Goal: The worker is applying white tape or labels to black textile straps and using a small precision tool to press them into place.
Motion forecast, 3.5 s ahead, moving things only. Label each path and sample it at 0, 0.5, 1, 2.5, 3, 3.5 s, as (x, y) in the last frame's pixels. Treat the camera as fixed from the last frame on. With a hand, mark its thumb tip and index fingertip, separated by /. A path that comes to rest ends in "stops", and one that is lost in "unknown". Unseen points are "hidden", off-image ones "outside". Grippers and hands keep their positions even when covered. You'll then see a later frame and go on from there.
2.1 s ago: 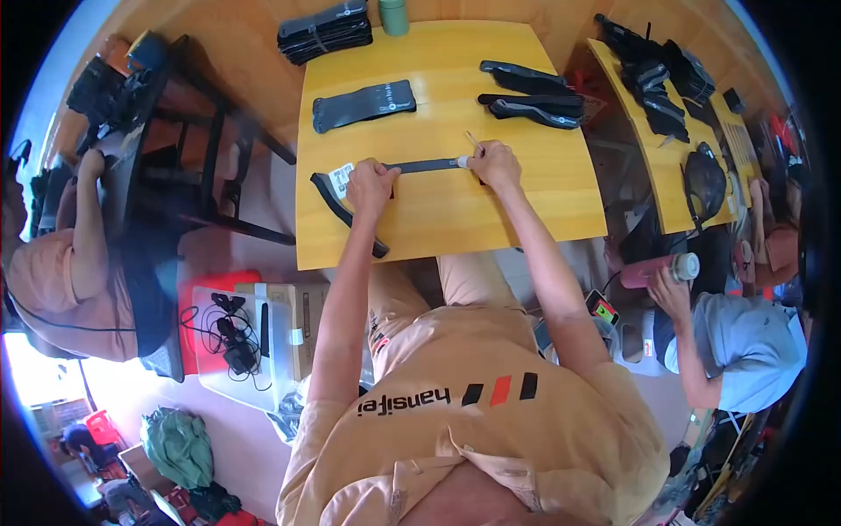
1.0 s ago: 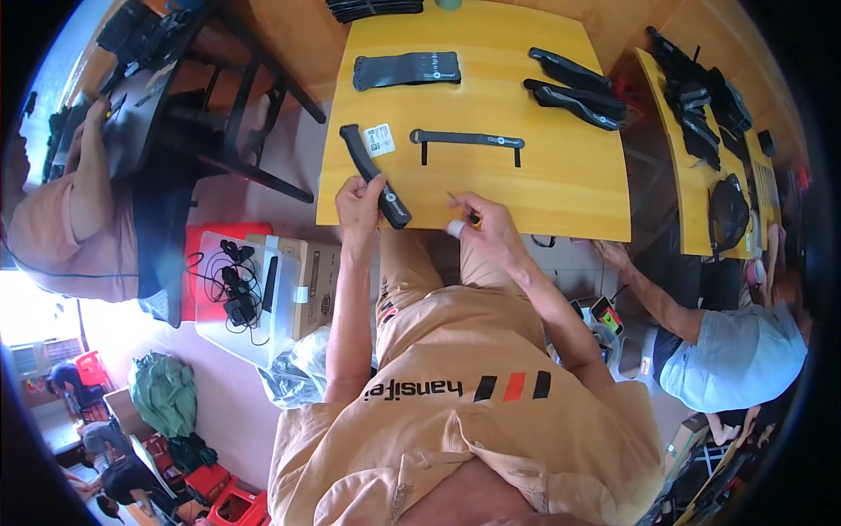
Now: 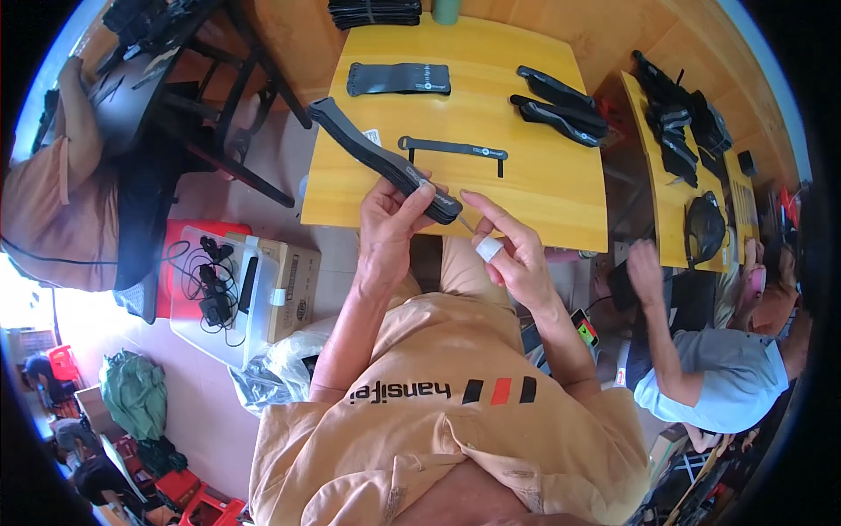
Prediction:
small orange-handled screwdriver: (476, 235) (476, 239) (482, 246) (478, 254) (474, 258) (469, 254)
stack of black straps: (384, 160) (368, 160) (354, 169) (356, 172) (352, 192) (365, 237)
left hand: (424, 186)/(426, 177) (428, 189)/(418, 172) (439, 197)/(419, 173) (439, 198)/(422, 177) (442, 200)/(424, 179) (451, 207)/(429, 189)
right hand: (481, 246)/(466, 202) (477, 245)/(463, 198) (477, 243)/(462, 197) (471, 238)/(459, 190) (466, 234)/(459, 187) (466, 225)/(457, 190)

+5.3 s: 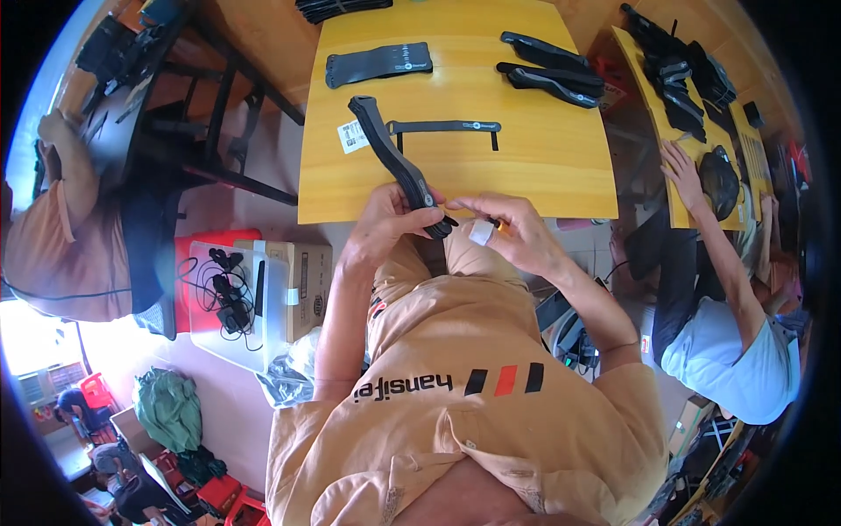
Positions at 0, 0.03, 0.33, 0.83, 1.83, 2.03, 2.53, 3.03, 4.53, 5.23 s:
small orange-handled screwdriver: (491, 221) (491, 221) (477, 229) (526, 229) (633, 191) (666, 183) (621, 150) (545, 189) (523, 136) (523, 138)
stack of black straps: (399, 166) (400, 166) (418, 174) (436, 200) (418, 240) (339, 216) (350, 186) (340, 181) stops
black strap with ring and logo: hidden hidden hidden (472, 210) (583, 161) (660, 125) (549, 105) (415, 179) (444, 134) (442, 135)
left hand: (441, 215)/(440, 199) (441, 214)/(439, 199) (445, 225)/(446, 207) (439, 266)/(455, 239) (406, 255)/(408, 259) (346, 216)/(359, 224) (346, 176)/(330, 169) (449, 198)/(451, 174) (389, 136)/(386, 137) (389, 137)/(386, 138)
right hand: (470, 221)/(456, 205) (469, 222)/(457, 209) (458, 237)/(464, 238) (523, 177)/(507, 193) (685, 127)/(675, 154) (696, 139)/(678, 135) (597, 139)/(593, 123) (516, 185)/(509, 168) (502, 141)/(500, 136) (501, 140)/(502, 136)

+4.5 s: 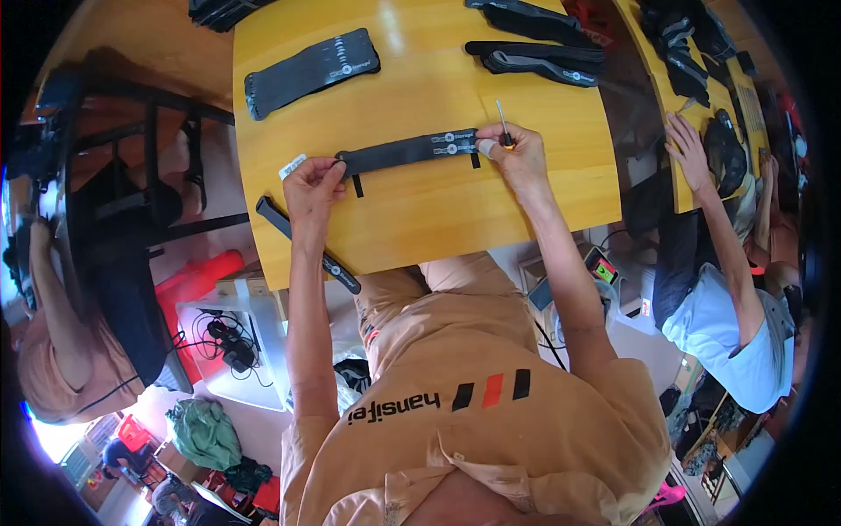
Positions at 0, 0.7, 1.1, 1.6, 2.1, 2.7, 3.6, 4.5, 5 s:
small orange-handled screwdriver: (506, 134) (507, 136) (507, 137) (508, 136) (507, 136) (503, 134) (491, 127) (491, 140) (465, 152)
left hand: (341, 163)/(338, 164) (341, 164)/(338, 164) (341, 164)/(338, 164) (341, 162)/(338, 163) (343, 162)/(339, 163) (342, 162)/(339, 163) (342, 160)/(336, 162) (353, 169)/(339, 145) (406, 190)/(378, 145)
right hand: (480, 142)/(478, 136) (480, 141)/(479, 135) (484, 143)/(482, 135) (483, 140)/(485, 134) (485, 140)/(487, 136) (485, 137)/(488, 134) (483, 133)/(485, 132) (494, 146)/(489, 129) (473, 160)/(470, 133)

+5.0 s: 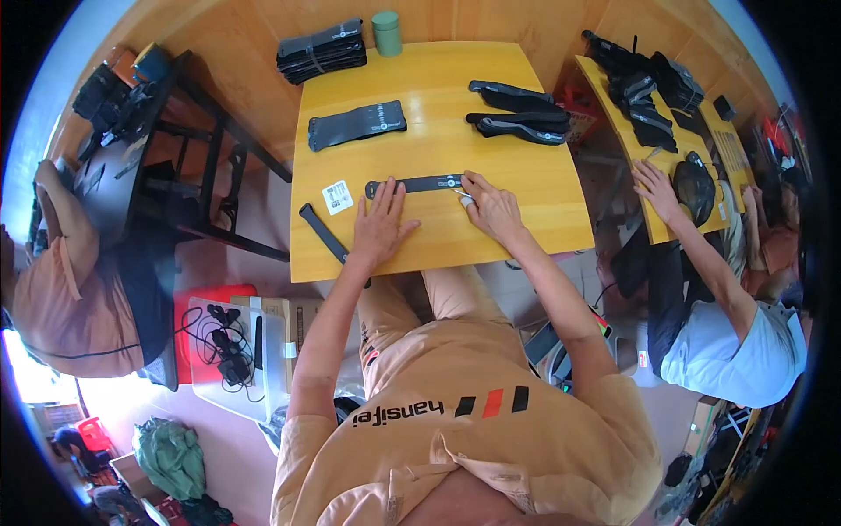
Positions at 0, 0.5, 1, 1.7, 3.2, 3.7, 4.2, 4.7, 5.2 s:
small orange-handled screwdriver: (464, 195) (471, 191) (511, 188) (447, 266) (465, 293) (466, 293) (461, 289) (457, 281) (445, 272)
stack of black straps: (332, 243) (332, 243) (333, 247) (352, 228) (330, 230) (320, 243) (313, 251) (318, 236) (322, 239)
left hand: (417, 223)/(400, 185) (365, 212)/(332, 188) (346, 252)/(335, 252) (376, 232)/(387, 227) (378, 238)/(376, 228) (388, 249)/(377, 235) (384, 253)/(371, 238) (386, 246)/(376, 231) (404, 252)/(392, 232)
right hand: (470, 200)/(468, 181) (473, 194)/(472, 177) (498, 187)/(495, 177) (431, 242)/(418, 231) (458, 284)/(427, 246) (454, 280)/(428, 241) (450, 278)/(422, 241) (447, 272)/(419, 245) (446, 271)/(416, 243)

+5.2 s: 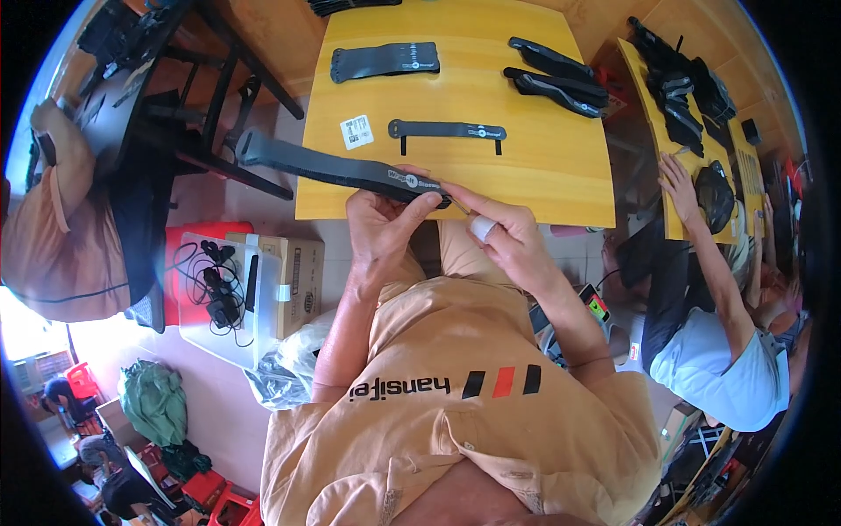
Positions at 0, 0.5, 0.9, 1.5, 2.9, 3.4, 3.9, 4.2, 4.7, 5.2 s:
small orange-handled screwdriver: (476, 224) (475, 220) (495, 246) (480, 229) (496, 239) (466, 221) (500, 241) (471, 223) (497, 251) (484, 249)
stack of black straps: (342, 170) (349, 161) (357, 153) (349, 168) (337, 168) (343, 164) (365, 156) (366, 150) (388, 145) (392, 148)
left hand: (433, 195)/(422, 172) (439, 199)/(427, 171) (438, 203)/(425, 166) (437, 200)/(420, 166) (431, 199)/(412, 167) (430, 198)/(417, 172) (435, 212)/(432, 178) (441, 204)/(431, 174) (447, 223)/(443, 182) (448, 228)/(447, 185)
right hand: (477, 222)/(448, 187) (486, 224)/(454, 189) (477, 231)/(449, 205) (478, 230)/(452, 194) (478, 223)/(445, 195) (489, 232)/(447, 190) (492, 235)/(446, 206) (486, 230)/(448, 195) (486, 241)/(451, 218) (486, 246)/(452, 221)

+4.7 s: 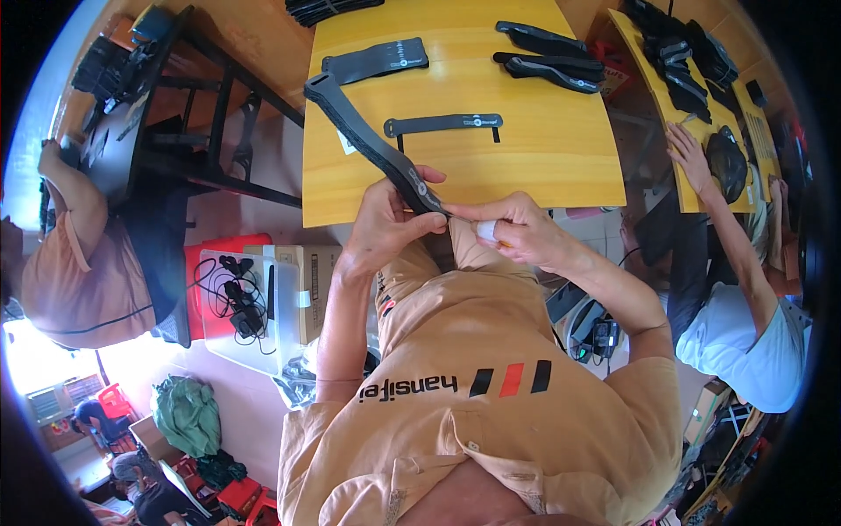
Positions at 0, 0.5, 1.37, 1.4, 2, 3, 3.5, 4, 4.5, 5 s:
small orange-handled screwdriver: (497, 241) (482, 239) (488, 234) (489, 234) (493, 231) (495, 216) (496, 209) (512, 220) (529, 232) (553, 209)
stack of black straps: (376, 147) (380, 150) (365, 155) (366, 153) (392, 158) (446, 172) (432, 174) (447, 179) (485, 208) (472, 227)
black strap with ring and logo: hidden hidden hidden hidden hidden hidden hidden hidden (506, 211) (524, 181)
left hand: (443, 217)/(435, 177) (443, 222)/(439, 179) (447, 214)/(438, 182) (444, 212)/(436, 180) (445, 215)/(447, 187) (472, 247)/(487, 203) (472, 241)/(478, 188) (471, 219)/(477, 194) (468, 282)/(490, 254) (458, 253)/(466, 267)
right hand: (484, 231)/(447, 212) (484, 237)/(447, 215) (479, 231)/(452, 192) (478, 228)/(451, 191) (483, 230)/(451, 211) (484, 243)/(488, 258) (492, 224)/(498, 239) (481, 226)/(482, 239) (522, 174)/(521, 199) (574, 136)/(569, 148)

